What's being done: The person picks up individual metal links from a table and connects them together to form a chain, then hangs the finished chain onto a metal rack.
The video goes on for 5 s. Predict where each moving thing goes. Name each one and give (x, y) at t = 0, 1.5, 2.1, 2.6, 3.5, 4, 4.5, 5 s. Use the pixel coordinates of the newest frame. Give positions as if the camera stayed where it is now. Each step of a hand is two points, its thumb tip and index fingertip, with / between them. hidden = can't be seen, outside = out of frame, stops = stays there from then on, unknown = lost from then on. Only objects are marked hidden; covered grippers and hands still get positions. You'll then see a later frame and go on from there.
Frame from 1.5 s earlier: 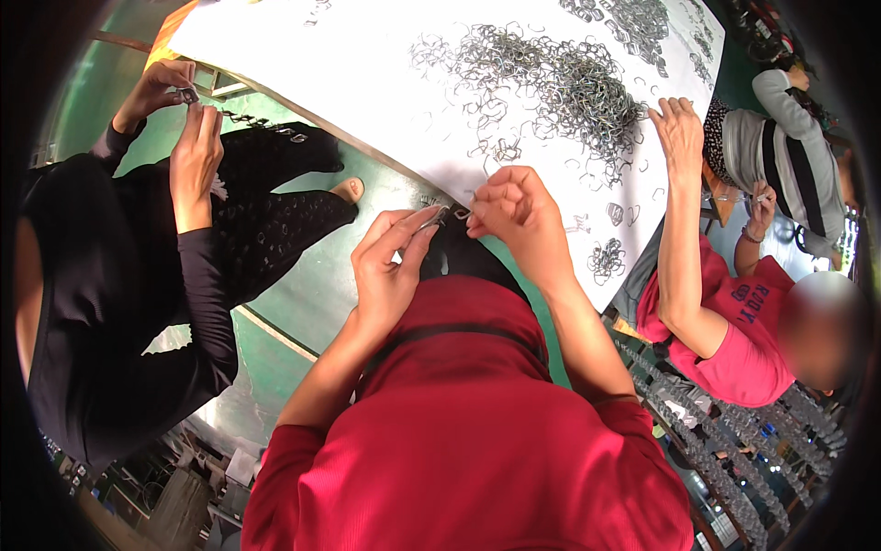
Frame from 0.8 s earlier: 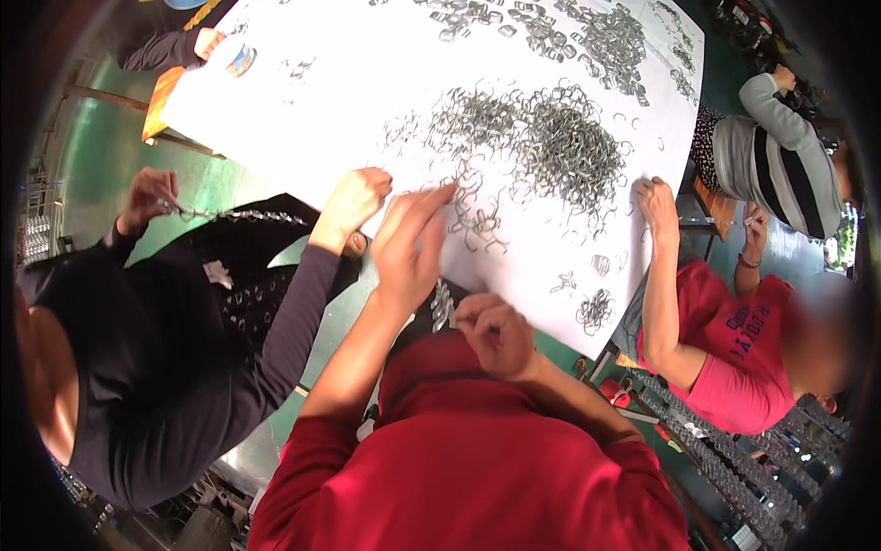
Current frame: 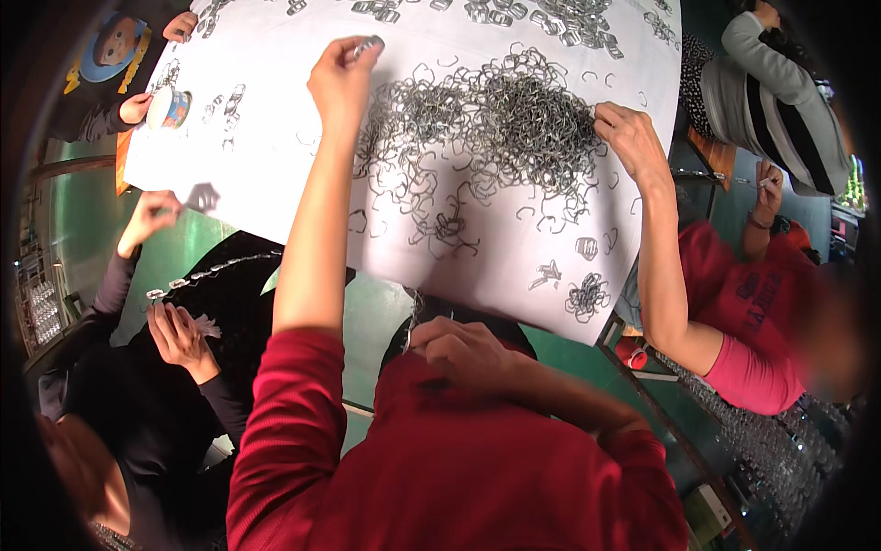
long chain of metal buckles and hooks: (414, 314) (374, 334) (377, 330) (401, 316) (402, 323) (391, 335) (375, 330) (376, 324)
flat silver buckle link: (366, 48) (372, 341) (382, 334) hidden hidden hidden hidden hidden
flat silver buckle link: hidden hidden hidden (364, 45) (361, 281) (387, 349) (383, 345) (380, 340)
curved wire hook: hidden (441, 180) (385, 328) hidden hidden hidden hidden hidden
left hand: (376, 51)/(363, 49) (371, 355)/(364, 343) (375, 348)/(370, 333) (381, 41)/(366, 44) (361, 284)/(358, 267) (376, 356)/(375, 348) stops
right hand: (426, 358)/(434, 353) (447, 184)/(452, 178) (395, 339)/(411, 329) (418, 337)/(433, 336) (409, 348)/(420, 346) (404, 339)/(410, 333) (437, 148)/(441, 143) (438, 158)/(438, 151)

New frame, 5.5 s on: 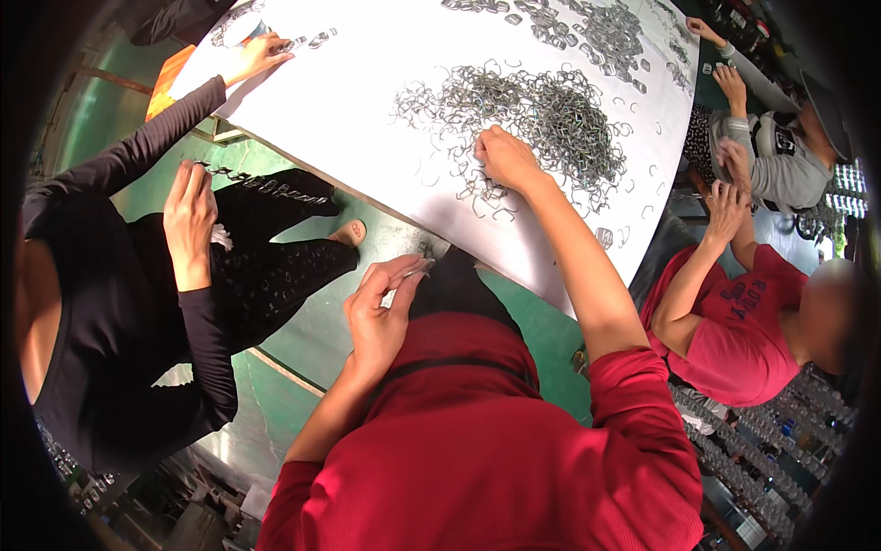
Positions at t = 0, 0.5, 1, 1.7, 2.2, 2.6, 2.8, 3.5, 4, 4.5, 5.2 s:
long chain of metal buckles and hooks: (424, 253) (432, 252) (425, 266) (415, 281) (416, 258) (402, 265) (399, 271) (397, 284) (377, 295) (383, 297) (387, 314)
flat silver buckle link: hidden hidden hidden (489, 10) (444, 155) (393, 280) (394, 287) (376, 323) (364, 323) (363, 337) (369, 372)
curved wire hook: (478, 142) (432, 258) hidden hidden hidden hidden hidden hidden hidden hidden hidden
curved wire hook: hidden hidden hidden hidden hidden hidden hidden hidden hidden (474, 119) (433, 203)
left hand: (415, 278)/(416, 264) (409, 273)/(405, 264) (419, 136)/(425, 132) (508, 30)/(495, 22) (444, 161)/(443, 148) (384, 290)/(384, 275) (387, 299)/(388, 283) (373, 335)/(366, 320) (361, 338)/(353, 323) (363, 351)/(354, 338) (373, 385)/(360, 371)
right hand: (479, 157)/(484, 152) (443, 264)/(457, 247) (457, 267)/(485, 266) (456, 273)/(438, 272) (428, 288)/(441, 285) (409, 297)/(426, 291) (408, 300)/(422, 294) (510, 175)/(512, 174) (492, 157)/(494, 154) (485, 133)/(482, 128) (443, 204)/(441, 198)

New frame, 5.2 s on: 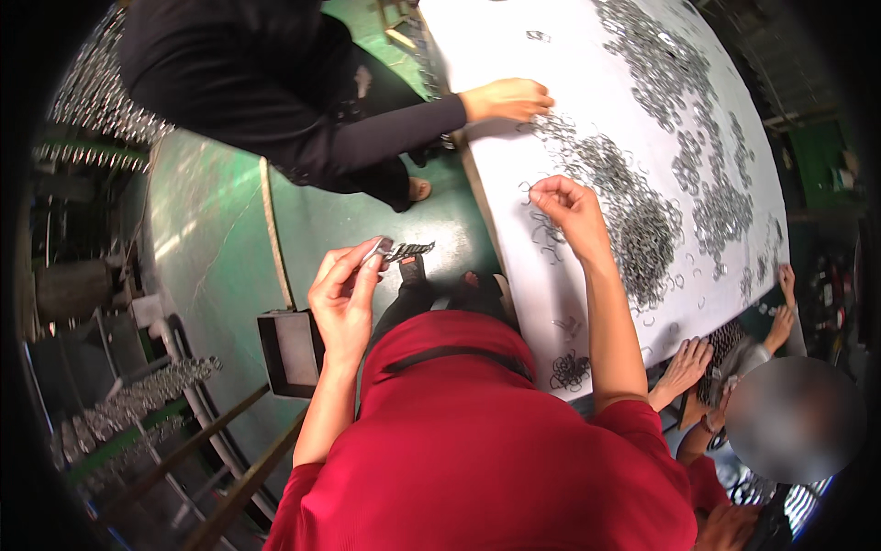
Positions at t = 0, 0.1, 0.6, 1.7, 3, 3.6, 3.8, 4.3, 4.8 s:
long chain of metal buckles and hooks: (405, 251) (400, 248) (337, 252) (108, 368) (143, 389) (175, 382) (166, 386) (136, 404) (129, 438)
flat silver buckle link: (381, 248) (363, 248) hidden hidden hidden hidden hidden hidden hidden
curved wire hook: (526, 193) (434, 218) (251, 281) hidden hidden hidden hidden hidden hidden
left hand: (373, 260)/(376, 241) (357, 265)/(356, 244) (270, 314)/(228, 299) (213, 448)/(198, 450) (231, 433)/(223, 433) (242, 352)/(242, 368) (240, 359)/(240, 364) (238, 351)/(238, 355) (270, 330)/(250, 342)
right hand: (532, 199)/(533, 195) (444, 223)/(445, 219) (256, 284)/(256, 278) unknown

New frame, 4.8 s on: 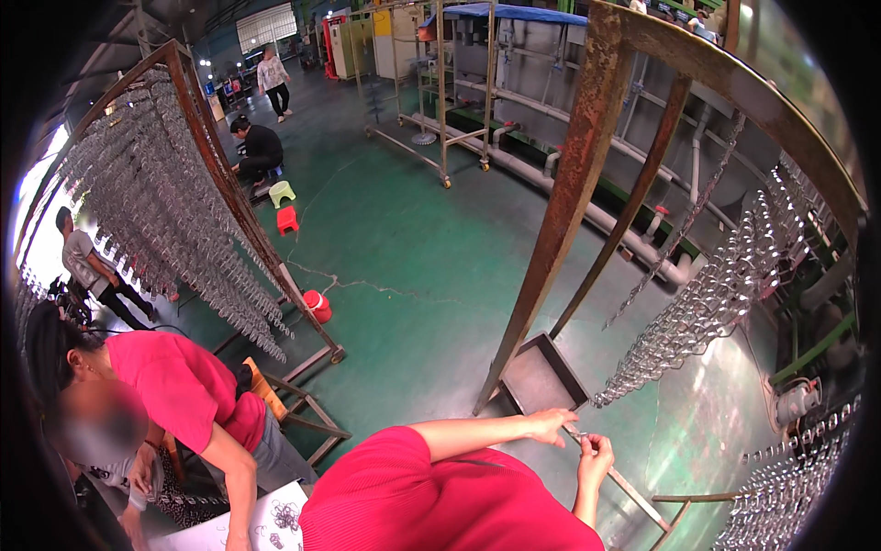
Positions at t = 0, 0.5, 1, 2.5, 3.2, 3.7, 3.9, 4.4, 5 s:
silver buckle with wire hook: (581, 438) (555, 431) (545, 472) outside outside outside outside outside outside
left hand: (559, 446)/(578, 418) (551, 430)/(558, 424) (540, 472)/(546, 464) outside unknown
right hand: (587, 438)/(591, 439) (560, 429)/(561, 430) (554, 474)/(556, 475) outside outside outside outside outside outside

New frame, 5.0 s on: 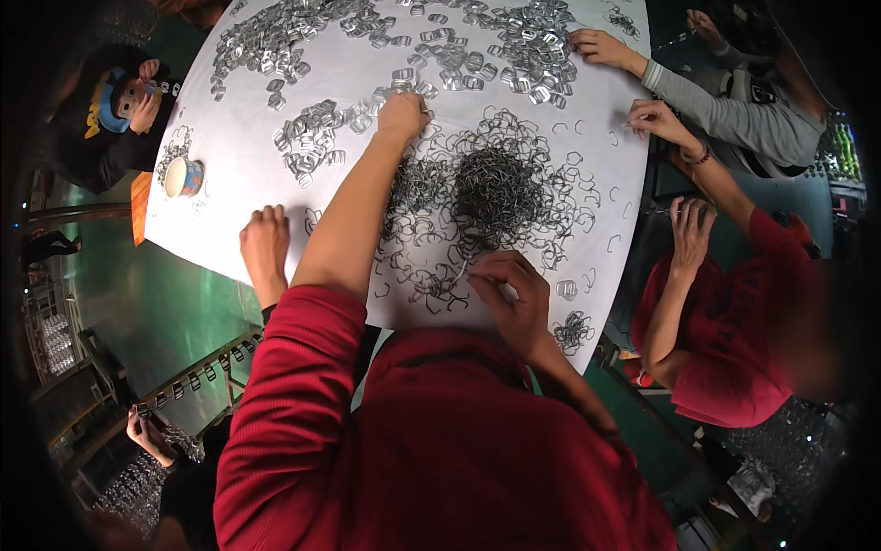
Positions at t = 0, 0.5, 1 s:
silver buckle with wire hook: (461, 273) (435, 217) (397, 217)
flat silver buckle link: (424, 113) (418, 180) (377, 212)
left hand: (425, 117)/(419, 108) (410, 185)/(411, 169) (374, 223)/(370, 210)
right hand: (475, 277)/(478, 270) (444, 220)/(449, 217) (403, 218)/(405, 206)

